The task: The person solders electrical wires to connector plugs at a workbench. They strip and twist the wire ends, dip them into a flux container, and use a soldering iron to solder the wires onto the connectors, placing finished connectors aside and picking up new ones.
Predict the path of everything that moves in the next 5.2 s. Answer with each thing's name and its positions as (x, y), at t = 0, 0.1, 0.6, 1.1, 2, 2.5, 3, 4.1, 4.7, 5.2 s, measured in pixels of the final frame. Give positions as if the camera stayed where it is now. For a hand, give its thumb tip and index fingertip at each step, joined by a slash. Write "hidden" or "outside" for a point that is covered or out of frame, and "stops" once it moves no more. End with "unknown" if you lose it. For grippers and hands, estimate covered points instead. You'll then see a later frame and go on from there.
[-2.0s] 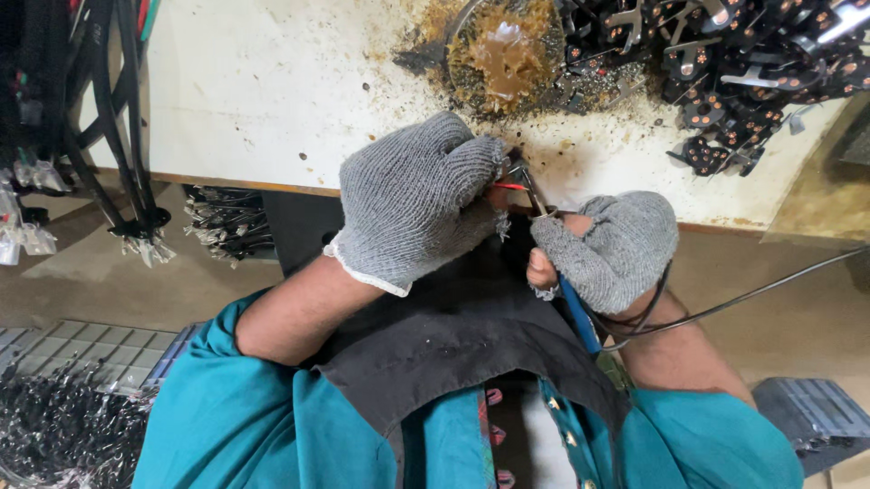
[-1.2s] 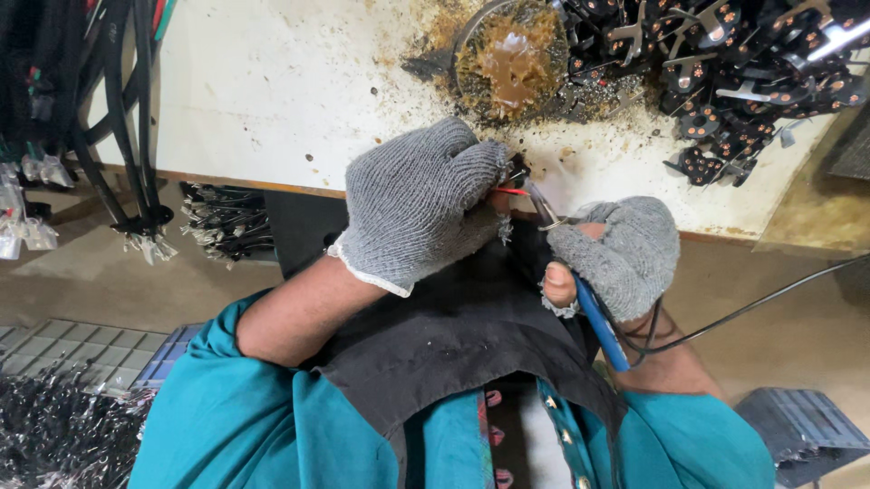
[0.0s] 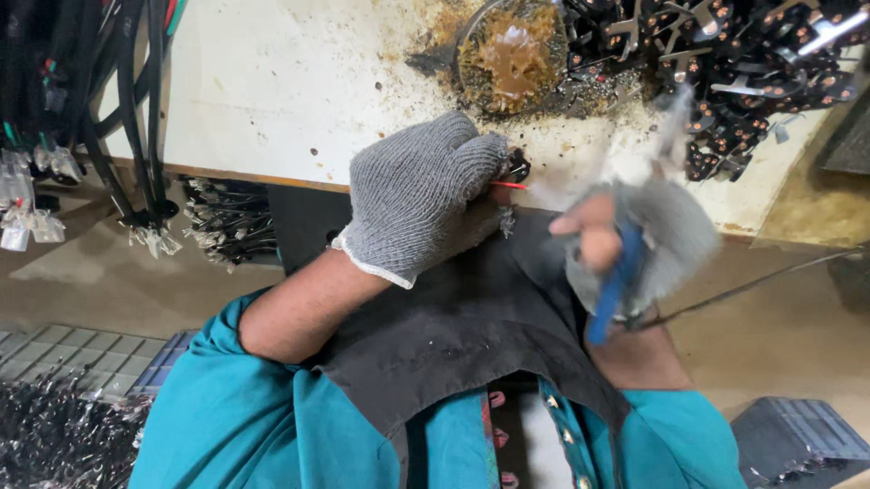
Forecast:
blue-handled soldering iron: (635, 231) (608, 209) (602, 199) (611, 224) (604, 227) (646, 208) (643, 204) (609, 223) (560, 203) (555, 202)
black cable with red, green and white wires: (503, 185) (503, 185) (506, 189) (505, 201) (492, 197) (410, 73) (412, 68) (471, 232) (472, 182) (476, 178)
round black connector with copper contacts: (515, 164) (516, 164) (517, 162) (525, 184) (515, 155) outside outside (525, 194) (486, 168) (485, 165)
left hand: (501, 198)/(492, 163) (501, 198)/(491, 165) (505, 201)/(494, 163) (495, 218)/(496, 178) (477, 239)/(471, 201) (443, 81)/(417, 81) (446, 80)/(420, 74) (482, 264)/(466, 246) (469, 202)/(457, 172) (462, 201)/(461, 175)
right hand: (580, 212)/(584, 209) (561, 183)/(576, 188) (516, 198)/(553, 175) (526, 211)/(532, 206) (516, 222)/(524, 218) (555, 199)/(571, 186) (551, 173)/(569, 180) (510, 200)/(530, 182) (508, 183)/(506, 164) (516, 184)/(513, 169)

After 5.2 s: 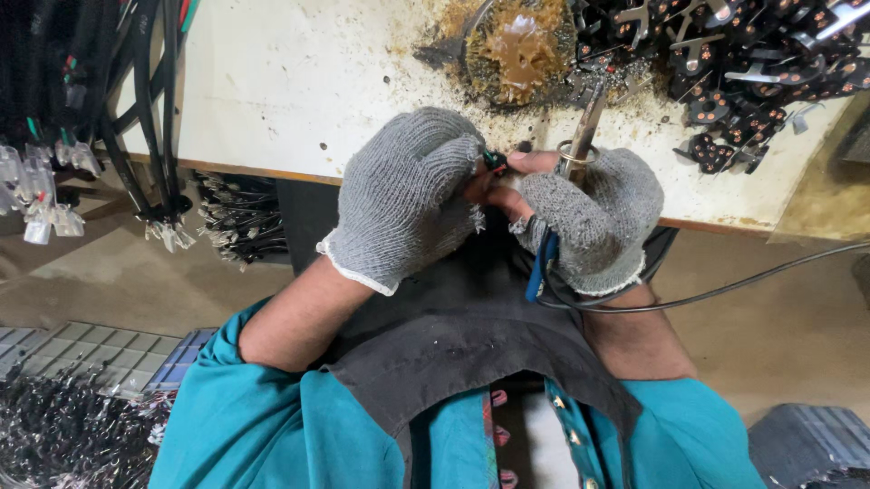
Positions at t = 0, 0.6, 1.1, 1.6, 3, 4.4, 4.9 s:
blue-handled soldering iron: (564, 197) (563, 262) (555, 263) (556, 261) (602, 257) (605, 216) (581, 178)
left hand: (470, 197)/(469, 171) (482, 191)/(476, 164) (488, 188)/(486, 157) (485, 188)/(486, 154) (482, 187)/(482, 155) (485, 182)/(482, 152) (480, 193)/(475, 164)
right hand: (525, 180)/(521, 164) (522, 257)/(538, 241) (525, 246)/(535, 262) (526, 240)/(539, 258) (562, 240)/(576, 215) (551, 193)/(559, 191) (537, 154)/(538, 149)

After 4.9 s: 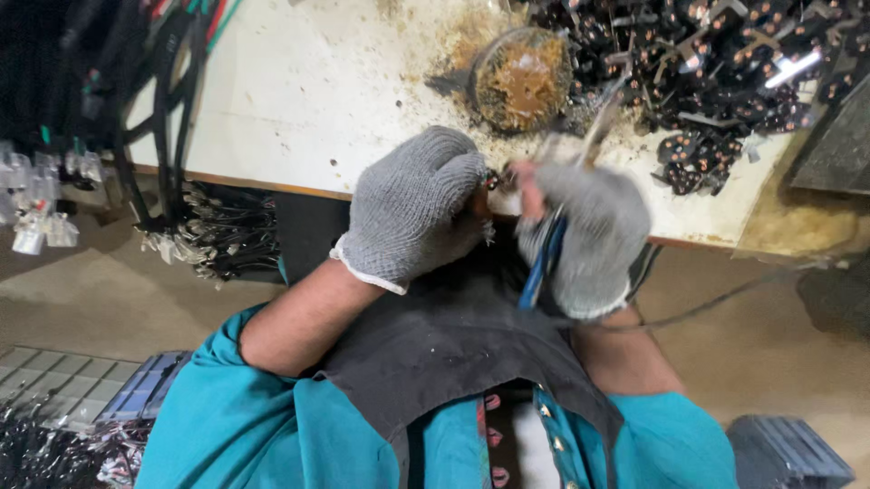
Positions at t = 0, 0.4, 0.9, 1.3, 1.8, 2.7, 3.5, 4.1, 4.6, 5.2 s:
blue-handled soldering iron: (571, 197) (562, 201) (604, 200) (608, 222) (566, 204) (576, 207) (594, 251) (597, 241) (606, 230) (608, 231)
black cable with red, green and white wires: (484, 185) (486, 178) (490, 182) (460, 214) hidden hidden hidden hidden hidden hidden
round black connector with copper contacts: (492, 178) (496, 174) (501, 177) (531, 197) hidden hidden hidden hidden hidden hidden
round black connector with copper contacts: hidden (541, 159) (537, 160) (537, 162) (528, 168) (515, 175) stops
black cable with red, green and white wires: hidden hidden hidden hidden hidden hidden (467, 248) (480, 269) (478, 237) (465, 232)
left hand: (476, 210)/(473, 183) (474, 206)/(468, 184) (474, 212)/(474, 180) (446, 237)/(446, 181) unknown
right hand: (530, 175)/(532, 170) (530, 196)/(527, 186) (535, 184)/(550, 170) (519, 205)/(548, 190) (538, 187)/(543, 177) (505, 187)/(530, 173) (507, 251)/(506, 240) (496, 244)/(500, 235) (498, 231)/(503, 224) (499, 234)/(509, 229)

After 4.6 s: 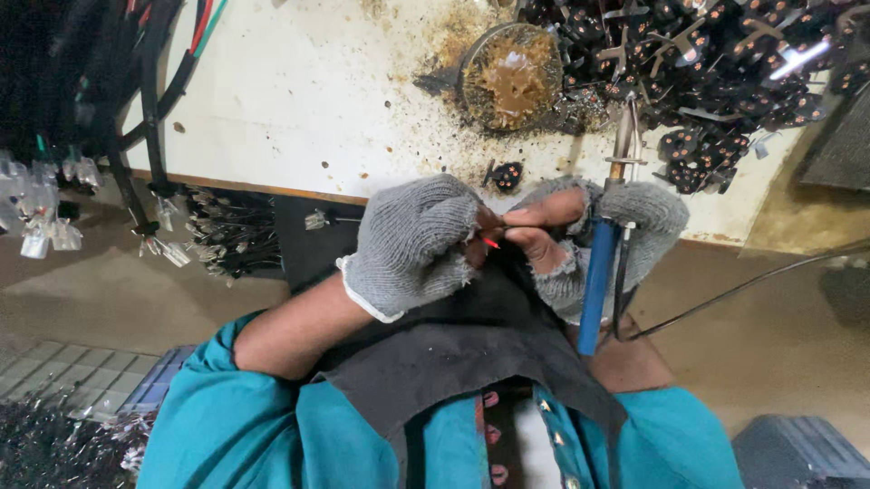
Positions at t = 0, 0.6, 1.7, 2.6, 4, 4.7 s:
blue-handled soldering iron: (608, 228) (610, 230) (574, 214) (555, 273) (547, 273) (558, 279)
black cable with red, green and white wires: (476, 236) (462, 232) (455, 201) (478, 196) stops
left hand: (482, 248)/(484, 227) (497, 240)/(478, 224) (469, 217)/(466, 197) (476, 210)/(463, 187) (488, 209)/(472, 186) (482, 212)/(469, 182)
right hand: (497, 230)/(503, 223) (498, 233)/(508, 227) (505, 207)/(526, 191) (527, 258)/(532, 241) (526, 242)/(532, 266) (529, 260)/(536, 243)

